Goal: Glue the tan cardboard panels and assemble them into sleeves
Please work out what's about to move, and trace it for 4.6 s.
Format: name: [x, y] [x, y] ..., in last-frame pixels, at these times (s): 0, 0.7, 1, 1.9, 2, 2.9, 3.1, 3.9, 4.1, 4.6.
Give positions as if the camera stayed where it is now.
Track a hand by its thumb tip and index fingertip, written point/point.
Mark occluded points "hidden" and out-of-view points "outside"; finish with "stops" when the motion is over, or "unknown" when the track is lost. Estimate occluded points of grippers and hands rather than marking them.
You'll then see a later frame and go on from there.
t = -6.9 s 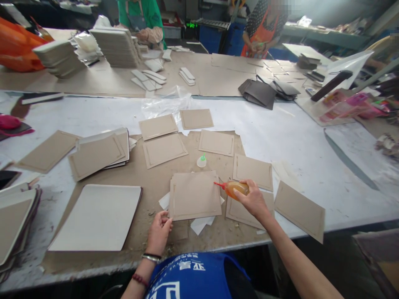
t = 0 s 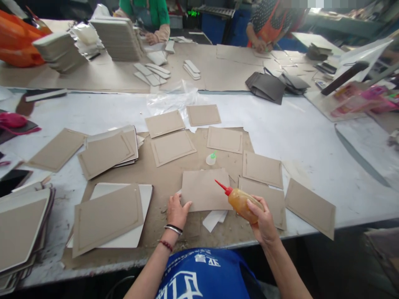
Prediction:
amber glue bottle with red nozzle: [243, 204] [252, 215] [255, 217] [261, 218] [260, 218] [269, 222] [272, 224] [271, 228] [267, 224] [242, 188]
tan cardboard panel: [206, 190] [208, 192] [206, 197] [178, 192] [198, 205] [182, 201] [215, 202] [216, 200] [214, 193] [210, 187]
left hand: [189, 202]/[182, 195] [190, 198]/[181, 195] [189, 200]/[182, 200] [157, 204]/[156, 200] [173, 210]/[170, 207] [149, 216]/[145, 208] [172, 213]/[174, 206] [183, 198]/[196, 200] [180, 187]/[194, 188] [188, 202]/[182, 190]
right hand: [248, 201]/[251, 198] [260, 212]/[260, 208] [263, 215]/[262, 210] [270, 215]/[268, 212] [269, 215]/[267, 212] [278, 221]/[273, 214] [282, 223]/[279, 218] [282, 227]/[280, 223] [277, 221]/[274, 217] [249, 187]/[249, 186]

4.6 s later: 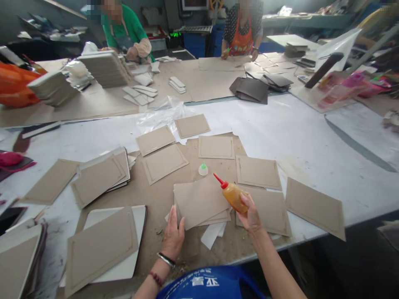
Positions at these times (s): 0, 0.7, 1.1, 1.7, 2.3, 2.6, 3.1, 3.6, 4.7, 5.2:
amber glue bottle with red nozzle: [234, 197] [232, 210] [200, 200] [194, 200] [195, 212] [198, 223] [205, 232] [236, 232] hidden hidden
tan cardboard panel: [201, 201] [201, 204] [200, 206] [195, 207] [195, 204] [196, 202] [196, 204] stops
left hand: [183, 219]/[176, 206] [188, 228]/[180, 214] [182, 231]/[181, 223] [180, 230]/[180, 224] [180, 230]/[179, 225] [181, 230]/[180, 225] [178, 232]/[180, 227] [180, 231]/[180, 227] [180, 234]/[182, 228] [115, 252]/[113, 242]
right hand: [242, 195]/[242, 193] [234, 207]/[237, 201] [198, 201]/[204, 192] [192, 199]/[196, 191] [194, 212]/[199, 205] [198, 224]/[202, 216] [204, 233]/[208, 224] [235, 233]/[240, 225] unknown

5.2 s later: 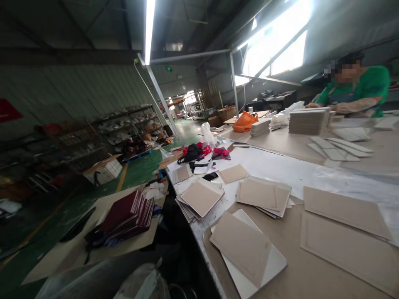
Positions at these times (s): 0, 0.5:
left hand: [258, 268]/[257, 257] outside

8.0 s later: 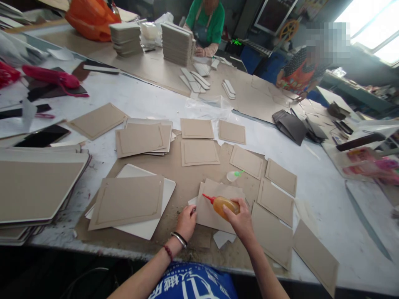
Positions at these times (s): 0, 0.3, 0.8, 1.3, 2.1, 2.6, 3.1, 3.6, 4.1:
amber glue bottle with red nozzle: [225, 208] [226, 218] [226, 205] [224, 231] [251, 251] [270, 260] [269, 225] [270, 230] [271, 253]
right hand: [225, 207]/[230, 203] [226, 217]/[230, 214] [226, 205]/[231, 200] [225, 231]/[228, 225] [252, 253]/[255, 247] [270, 261]/[273, 257] [269, 225]/[274, 222] [271, 230]/[272, 226] [272, 253]/[274, 247]

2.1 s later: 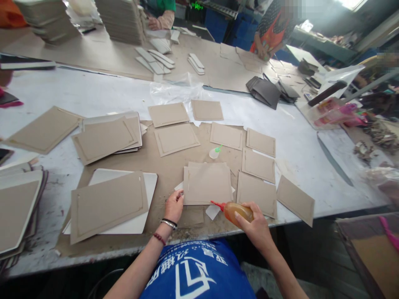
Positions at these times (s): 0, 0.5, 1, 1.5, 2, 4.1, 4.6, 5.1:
amber glue bottle with red nozzle: [238, 213] [255, 215] [251, 187] [252, 191] [255, 210] hidden hidden [269, 209]
tan cardboard panel: [207, 185] [207, 186] [205, 186] [205, 186] [204, 185] [231, 114] [235, 115] [239, 116]
left hand: [183, 196]/[185, 191] [184, 196]/[184, 191] [185, 195]/[182, 191] [185, 194]/[181, 190] [183, 195]/[183, 191] [225, 115]/[223, 112] unknown
right hand: [238, 214]/[241, 209] [255, 216]/[258, 212] [251, 188]/[255, 183] [253, 191]/[254, 187] [256, 209]/[257, 204] unknown

